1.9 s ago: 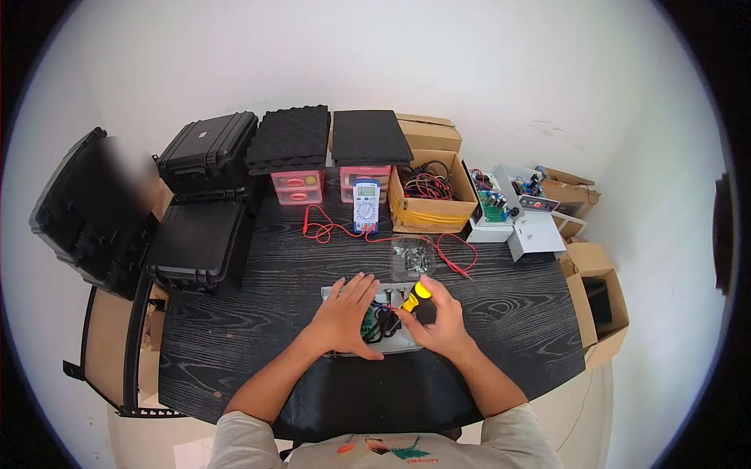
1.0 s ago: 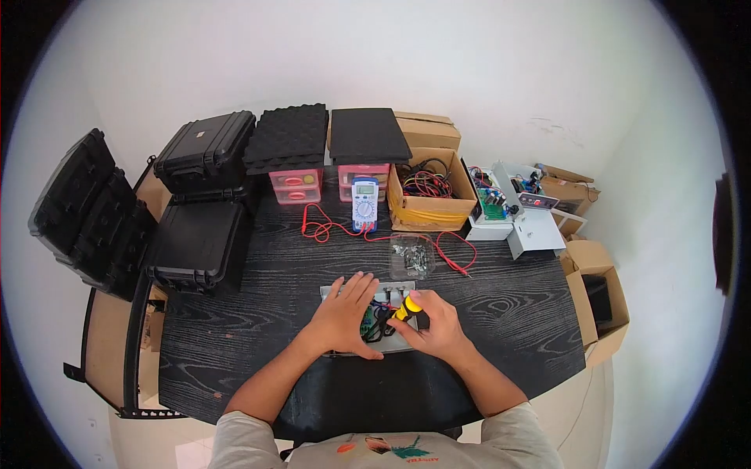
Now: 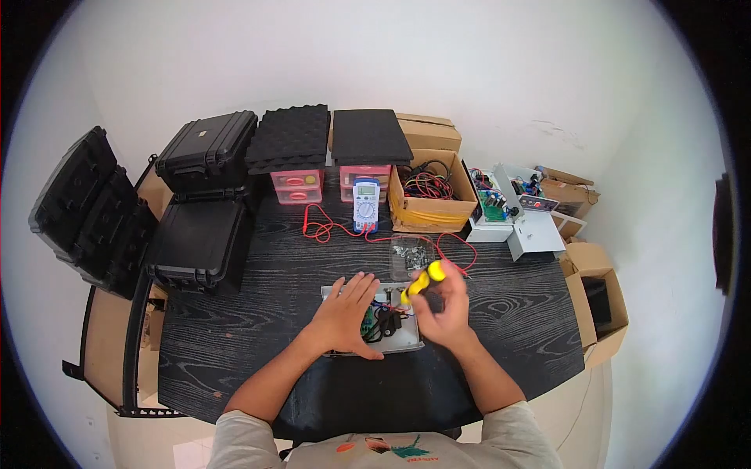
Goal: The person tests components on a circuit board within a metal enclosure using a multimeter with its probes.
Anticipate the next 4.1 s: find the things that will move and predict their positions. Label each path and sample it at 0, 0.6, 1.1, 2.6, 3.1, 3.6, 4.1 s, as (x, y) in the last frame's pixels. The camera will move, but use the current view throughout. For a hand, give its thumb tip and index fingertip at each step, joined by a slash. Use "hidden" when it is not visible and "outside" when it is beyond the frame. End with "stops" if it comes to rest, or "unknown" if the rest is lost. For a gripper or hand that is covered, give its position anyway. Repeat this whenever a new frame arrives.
yellow and black screwdriver: (414, 288) (405, 270) (405, 273) (399, 285) (400, 283) (462, 267) (471, 294)
right hand: (411, 298)/(433, 262) (404, 275)/(422, 236) (403, 278)/(419, 239) (391, 294)/(402, 260) (390, 295)/(408, 266) (454, 268)/(464, 239) (464, 290)/(467, 273)

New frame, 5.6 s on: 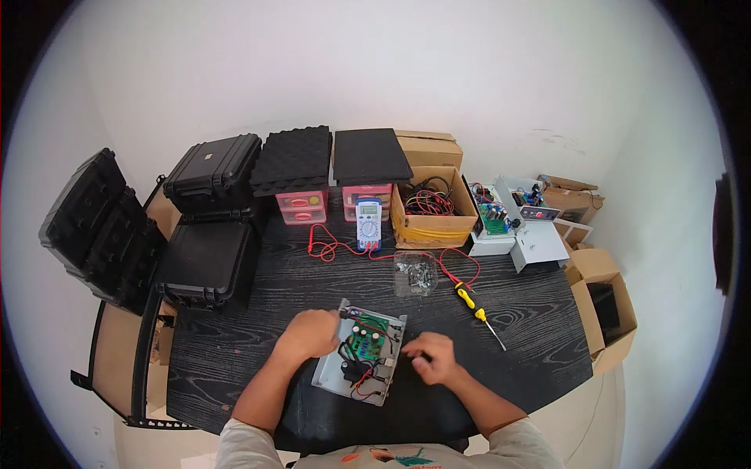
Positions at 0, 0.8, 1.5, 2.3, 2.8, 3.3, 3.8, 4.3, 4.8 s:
metal enclosure with circuit board: (360, 353) (397, 372) (388, 338) stops
red multimeter probe: (311, 240) (311, 240) (311, 240) (313, 238) (304, 252) (300, 274) (346, 314) (349, 314) (323, 310)
red multimeter probe: (459, 283) (459, 283) (459, 283) (457, 276) (479, 275) (455, 308) (444, 307) (444, 308) (447, 302)
left hand: (333, 337)/(330, 323) (400, 403)/(404, 336) (374, 376)/(386, 308) (325, 248)/(317, 239) (302, 253)/(299, 246) (302, 277)/(301, 275) (356, 313)/(351, 311) (358, 316)/(357, 315) (331, 309)/(331, 307)
right hand: (411, 360)/(406, 349) (425, 329)/(417, 321) (465, 302)/(467, 286) (453, 287)/(458, 278) (483, 277)/(486, 262) (445, 306)/(440, 307) (445, 302)/(441, 306) (445, 300)/(440, 309) (445, 303)/(441, 313)

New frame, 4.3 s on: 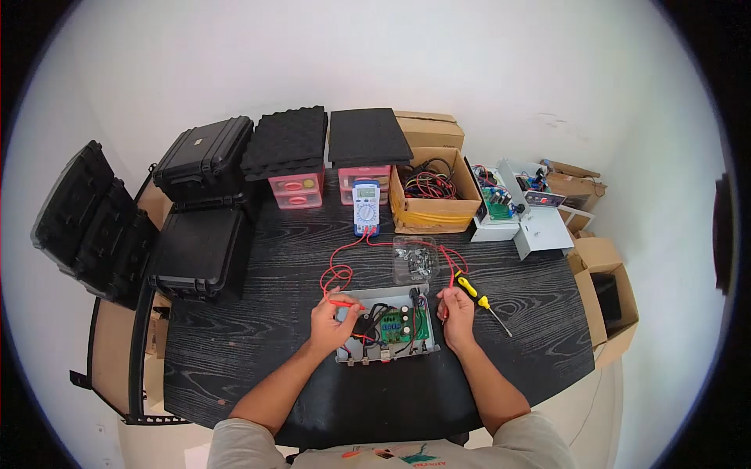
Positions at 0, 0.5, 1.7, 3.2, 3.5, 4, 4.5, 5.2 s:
red multimeter probe: (345, 305) (318, 301) (363, 208) (353, 302) (366, 308) (379, 312) stops
left hand: (356, 306)/(354, 304) (327, 299)/(326, 297) (361, 219)/(370, 206) (353, 304)/(357, 299) (368, 315)/(373, 308) (381, 321)/(386, 313) stops
right hand: (446, 289)/(441, 298) (447, 292)/(442, 302) (437, 294)/(434, 302) (437, 297)/(438, 297) (435, 298)/(436, 299) (433, 300)/(435, 298) stops

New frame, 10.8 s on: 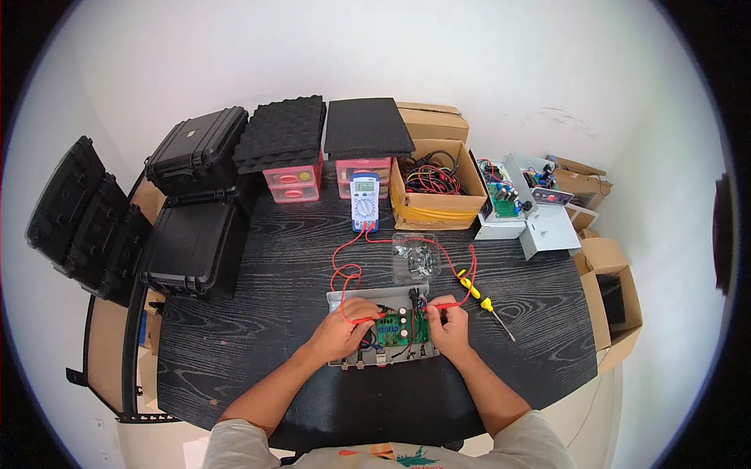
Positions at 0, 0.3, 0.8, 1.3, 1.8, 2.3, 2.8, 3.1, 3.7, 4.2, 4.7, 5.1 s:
red multimeter probe: (442, 306) (442, 306) (443, 306) (444, 305) (443, 305) (442, 305) (442, 305) (442, 305) (447, 306) (446, 306) (426, 315) (407, 334)
right hand: (428, 307)/(430, 306) (428, 307)/(430, 307) (430, 306)/(432, 305) (429, 306)/(431, 305) (429, 306)/(431, 305) (429, 307)/(431, 305) (428, 307)/(432, 306) (428, 307)/(431, 306) (431, 307)/(434, 306) (434, 306)/(439, 302) (423, 321)/(420, 317) (403, 338)/(397, 328)

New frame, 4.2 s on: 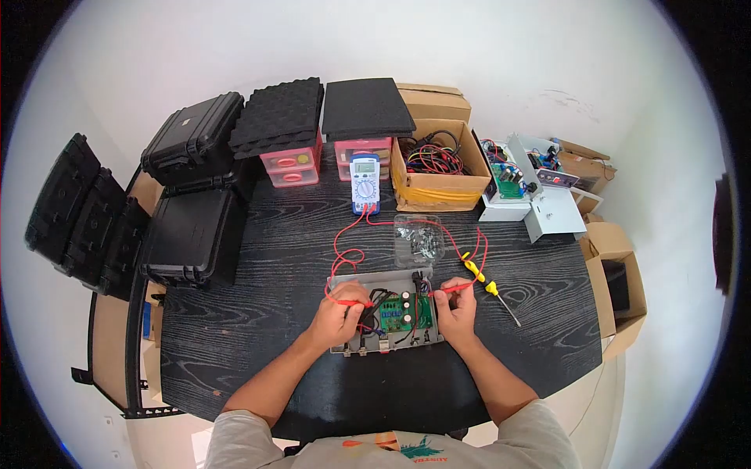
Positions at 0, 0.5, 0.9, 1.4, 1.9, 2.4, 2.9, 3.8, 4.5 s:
red multimeter probe: (354, 303) (361, 299) (362, 301) (363, 301) (363, 299) (362, 300) (362, 300) (362, 300) (371, 303)
red multimeter probe: (451, 290) (429, 299) (410, 319) (409, 318) (409, 318) (408, 318) (408, 319) (407, 318) (414, 317)
left hand: (363, 304)/(366, 303) (366, 302)/(368, 298) (369, 303)/(372, 301) (371, 303)/(372, 301) (370, 303)/(372, 299) (371, 304)/(372, 301) (372, 305)/(372, 300) (371, 304)/(372, 300) (377, 307)/(381, 300)
right hand: (438, 290)/(443, 285) (427, 306)/(424, 301) (406, 324)/(400, 314) (405, 324)/(398, 314) (405, 324)/(398, 313) (406, 325)/(398, 314) (406, 325)/(398, 314) (407, 323)/(399, 314) (409, 322)/(404, 313)

